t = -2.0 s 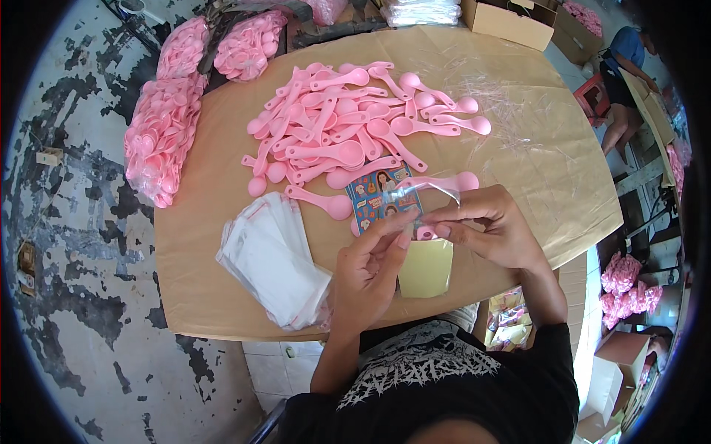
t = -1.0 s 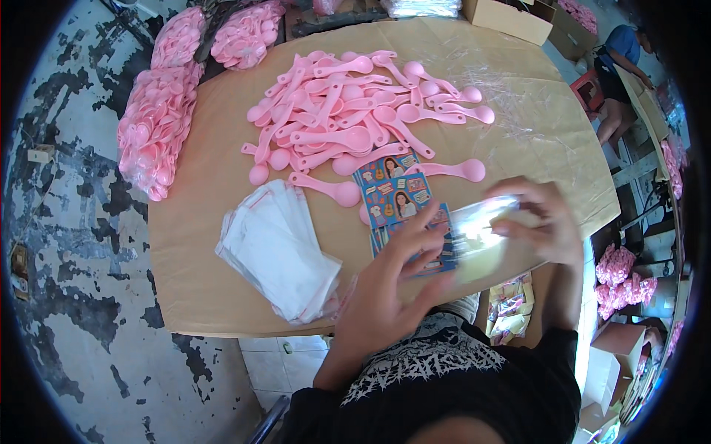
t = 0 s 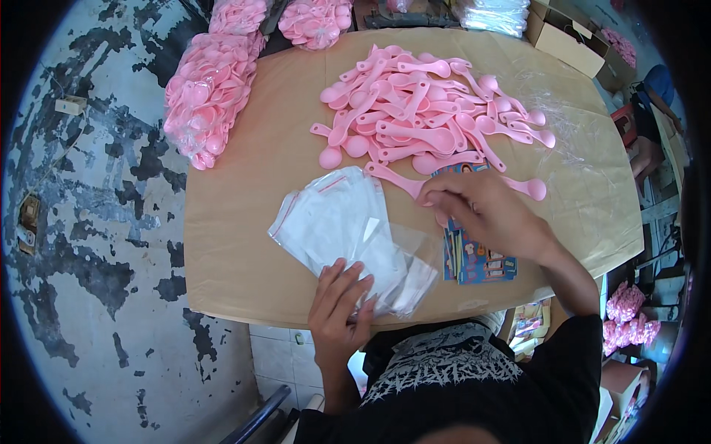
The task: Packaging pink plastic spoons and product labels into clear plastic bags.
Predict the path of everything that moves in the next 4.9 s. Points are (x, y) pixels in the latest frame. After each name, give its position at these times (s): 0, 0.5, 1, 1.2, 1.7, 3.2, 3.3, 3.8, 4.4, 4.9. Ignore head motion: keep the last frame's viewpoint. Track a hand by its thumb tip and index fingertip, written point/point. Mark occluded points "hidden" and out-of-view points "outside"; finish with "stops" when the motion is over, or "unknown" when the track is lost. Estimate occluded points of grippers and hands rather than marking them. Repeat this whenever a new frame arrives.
clear plastic bag: (383, 246) (384, 222) (400, 224) (411, 207) (413, 191) (421, 243) (427, 243) (478, 249) (430, 228) (434, 224)
blue label card with yellow back: (482, 207) (481, 208) (479, 209) (480, 181) (501, 155) (460, 230) (456, 229) (454, 256) (399, 248) (402, 247)
pink plastic spoon: (519, 185) (519, 185) (519, 185) (519, 185) (519, 185) (519, 185) (519, 185) (519, 185) (518, 168) (477, 176)
left hand: (368, 296)/(370, 279) (368, 287)/(369, 271) (416, 228)/(410, 199) (422, 212)/(421, 191) (434, 200)/(427, 179) (413, 233)/(425, 184) (432, 222)/(441, 184) (472, 261)/(467, 215) (438, 238)/(399, 190) (444, 238)/(408, 187)
right hand: (431, 212)/(425, 207) (419, 213)/(417, 204) (486, 194)/(480, 178) (494, 191)/(484, 175) (513, 173)/(503, 162) (486, 230)/(467, 223) (480, 231)/(464, 226) (482, 239)/(480, 236) (521, 173)/(518, 161) (487, 190)/(482, 170)

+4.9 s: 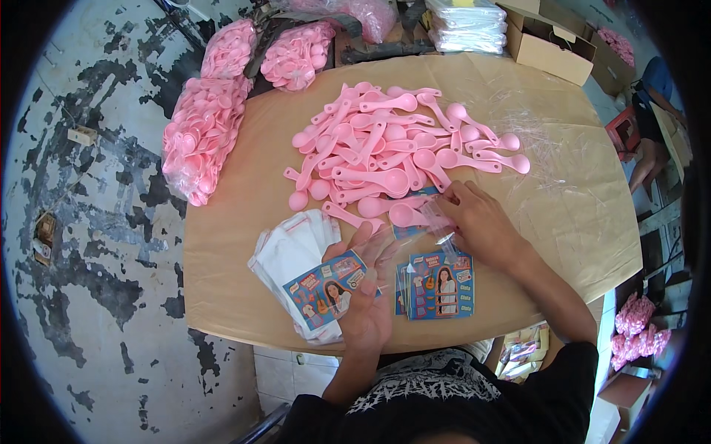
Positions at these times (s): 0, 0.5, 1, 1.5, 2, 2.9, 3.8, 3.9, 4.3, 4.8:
clear plastic bag: (364, 270) (371, 277) (461, 272) (448, 283) (460, 300) (441, 277) (446, 280) (446, 288) (442, 297) (454, 284)
blue label card with yellow back: (331, 290) (336, 293) (403, 302) (462, 305) (459, 323) (449, 302) (452, 292) (449, 295) (444, 306) (457, 297)
pink plastic spoon: (422, 218) (445, 259) (455, 270) (440, 289) (456, 297) (434, 278) (419, 262) (421, 264) (419, 265) (430, 263)
left hand: (366, 284)/(338, 238) (383, 288)/(354, 245) (467, 316)/(417, 232) (414, 265)/(420, 245) (440, 264)/(447, 246) (411, 249)/(414, 236) (412, 258)/(423, 237) (411, 261)/(423, 245) (401, 270)/(422, 270) (434, 277)/(418, 272)
right hand: (441, 228)/(437, 208) (468, 264)/(459, 243) (491, 300)/(499, 269) (457, 247)/(445, 213) (459, 255)/(456, 239) (466, 267)/(454, 250) (461, 241)/(442, 231) (467, 244)/(451, 245) (467, 253)/(462, 261) (485, 228)/(475, 235)

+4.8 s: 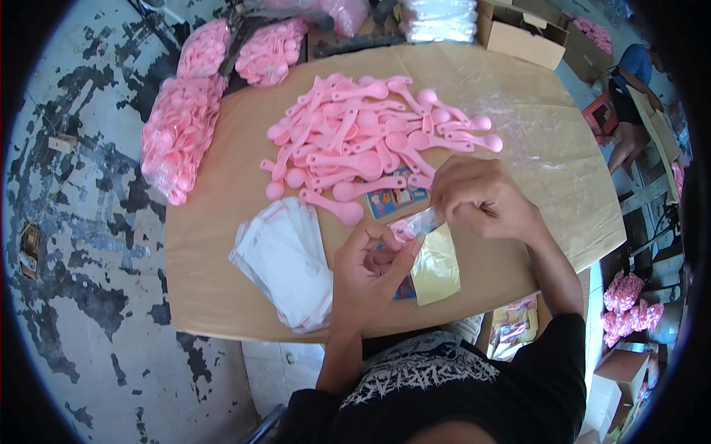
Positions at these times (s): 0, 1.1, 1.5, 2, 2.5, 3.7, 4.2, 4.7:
clear plastic bag: hidden (285, 257) (306, 246) (278, 256) (306, 252) (307, 251) (377, 263) (355, 268)
blue label card with yellow back: (414, 274) (414, 274) (414, 274) (412, 241) (393, 228) (389, 246) (363, 265) (323, 281)
left hand: (410, 250)/(394, 246) (313, 308)/(310, 297) (325, 310)/(320, 280) (315, 251)/(310, 226) (342, 233)/(334, 216) (372, 245)/(366, 218) (338, 275)/(331, 222) (358, 282)/(328, 239)
right hand: (456, 198)/(447, 205) (326, 273)/(338, 264) (367, 250)/(361, 244) (424, 241)/(422, 230) (407, 227)/(394, 220) (406, 250)/(393, 241) (393, 258)/(397, 258) (423, 168)/(425, 158)

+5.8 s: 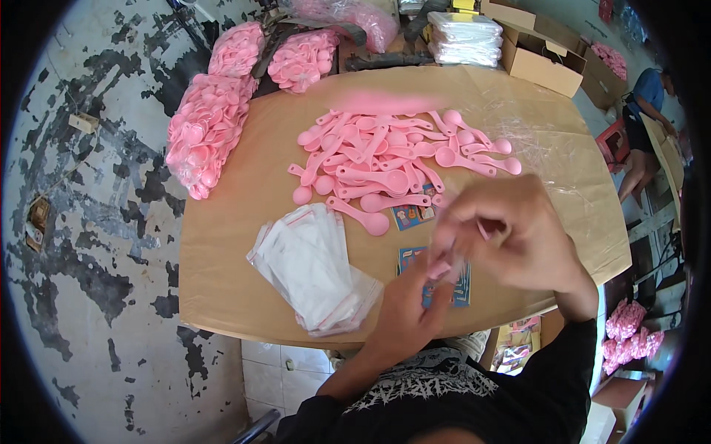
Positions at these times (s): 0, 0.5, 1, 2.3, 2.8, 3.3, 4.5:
clear plastic bag: (447, 253) (452, 262) (457, 274) (444, 266) (439, 252) (439, 262) (444, 280)
blue label card with yellow back: hidden (458, 289) (457, 298) (449, 295) (444, 281) (439, 281) (444, 289)
pink plastic spoon: (442, 266) (446, 264) (451, 271) (436, 270) (429, 256) (423, 249) (425, 246)
thin clear adhesive backing strip: hidden hidden (432, 217) (490, 206) hidden hidden hidden
left hand: (457, 286)/(432, 235) (414, 245)/(422, 224) (435, 249)/(420, 214) (419, 249)/(419, 219) (405, 236)/(403, 209) (405, 240)/(413, 222) (417, 255)/(416, 252)
right hand: (454, 240)/(453, 213) (453, 213)/(448, 195) (450, 227)/(442, 210) (512, 192)/(517, 188) (504, 203)/(488, 181) (441, 245)/(427, 233) (474, 243)/(463, 250)

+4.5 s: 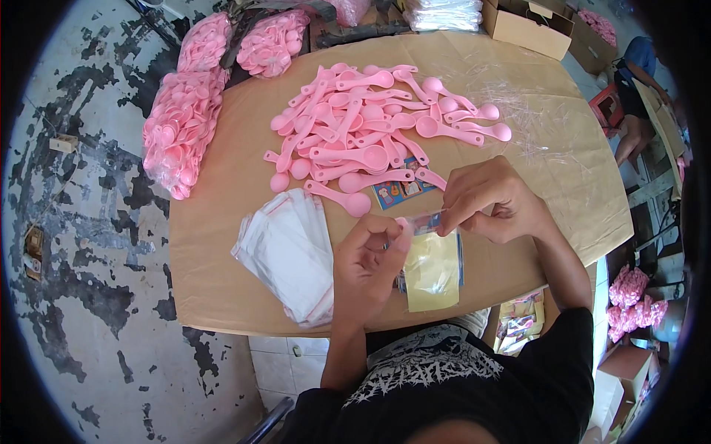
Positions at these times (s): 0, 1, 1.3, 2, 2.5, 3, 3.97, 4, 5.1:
clear plastic bag: hidden (304, 255) (301, 252) (350, 252) (333, 232) (370, 223) (365, 249) (363, 250) (438, 241)
blue label card with yellow back: (442, 232) (442, 232) (442, 232) (421, 252) (415, 218) (408, 234) (334, 263) (332, 266) (445, 264)
pink plastic spoon: (437, 181) (437, 181) (437, 181) (437, 181) (437, 181) (437, 181) (436, 165) (444, 160) (450, 225)
left hand: (399, 237)/(398, 233) (325, 300)/(322, 279) (310, 301)/(311, 283) (346, 249)/(353, 218) (347, 224)/(339, 201) (417, 232)/(413, 207) (367, 257)/(333, 221) (365, 258)/(331, 221) (457, 267)/(447, 221)
right hand: (462, 219)/(449, 229) (339, 265)/(351, 253) (335, 254)/(345, 249) (433, 231)/(429, 215) (435, 220)/(429, 213) (428, 237)/(417, 231) (446, 184)/(447, 168) (450, 181)/(451, 167) (487, 198)/(488, 152)

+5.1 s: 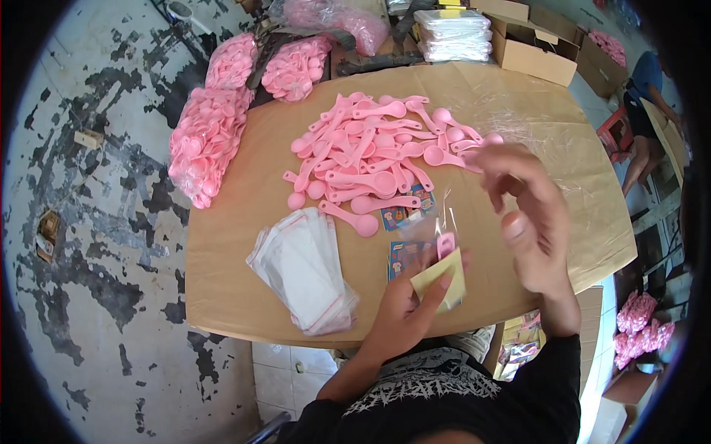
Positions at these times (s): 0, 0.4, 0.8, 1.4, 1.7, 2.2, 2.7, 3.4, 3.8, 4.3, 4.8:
clear plastic bag: (435, 261) (436, 271) (426, 282) (423, 270) (405, 252) (396, 269) (412, 263) (421, 291) (440, 285) hidden hidden
blue label card with yellow back: (440, 282) (436, 294) (426, 305) (426, 302) (411, 282) (399, 286) (415, 278) (424, 303) (448, 306) hidden hidden
pink plastic spoon: (446, 246) (451, 262) (442, 270) (439, 272) (419, 246) (408, 252) (418, 241) (433, 256) (447, 256) hidden hidden
thin clear adhesive backing strip: hidden hidden (410, 226) (556, 229) hidden hidden hidden hidden hidden hidden hidden
left hand: (451, 286)/(444, 243) (413, 248)/(419, 223) (406, 252)/(407, 227) (393, 254)/(404, 229) (369, 239)/(371, 212) (377, 240)/(388, 218) (384, 247)/(394, 225) (391, 267)/(398, 266) (423, 298)/(406, 267) (324, 312)/(318, 292) (317, 311)/(316, 299)
right hand: (469, 218)/(471, 179) (438, 229)/(432, 212) (423, 233)/(417, 215) (553, 205)/(549, 199) (510, 172)/(494, 142) (419, 249)/(407, 234) (429, 233)/(414, 224) (456, 258)/(445, 266) (459, 288)/(449, 250) (345, 282)/(357, 263) (345, 258)/(353, 254)

